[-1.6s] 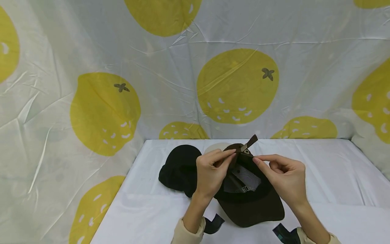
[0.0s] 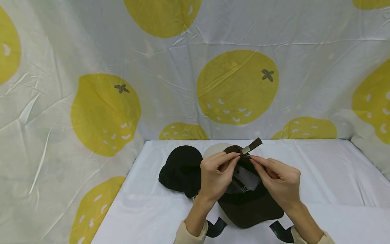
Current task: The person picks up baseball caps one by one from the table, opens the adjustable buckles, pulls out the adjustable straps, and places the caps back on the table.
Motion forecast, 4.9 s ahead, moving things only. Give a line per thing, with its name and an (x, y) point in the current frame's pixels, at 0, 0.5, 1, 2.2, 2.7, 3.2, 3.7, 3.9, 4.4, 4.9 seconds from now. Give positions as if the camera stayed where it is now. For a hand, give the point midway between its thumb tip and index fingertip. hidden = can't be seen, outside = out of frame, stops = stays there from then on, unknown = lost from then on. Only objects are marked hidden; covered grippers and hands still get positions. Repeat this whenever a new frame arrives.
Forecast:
left hand: (236, 157) (238, 159) (240, 162) (231, 173) (236, 179) (238, 196) (224, 164) (219, 161) (224, 164) (225, 164)
right hand: (249, 161) (252, 162) (253, 163) (257, 160) (257, 160) (255, 162) (257, 172) (263, 177) (272, 199) (284, 214)

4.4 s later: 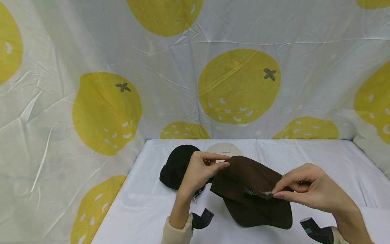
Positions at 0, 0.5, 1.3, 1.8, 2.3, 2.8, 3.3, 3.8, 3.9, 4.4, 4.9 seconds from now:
brown baseball cap: (251, 192) (252, 195) (256, 200) (256, 200) (261, 200) (259, 201) (260, 202) (260, 202) (260, 202) (265, 203) (281, 194)
left hand: (226, 163) (227, 163) (234, 174) (237, 175) (239, 173) (239, 174) (240, 175) (240, 176) (241, 176) (246, 178) (271, 178)
right hand: (274, 197) (287, 213) (293, 224) (289, 220) (264, 176) (254, 175) (253, 176) (254, 177) (255, 177) (260, 178) (287, 179)

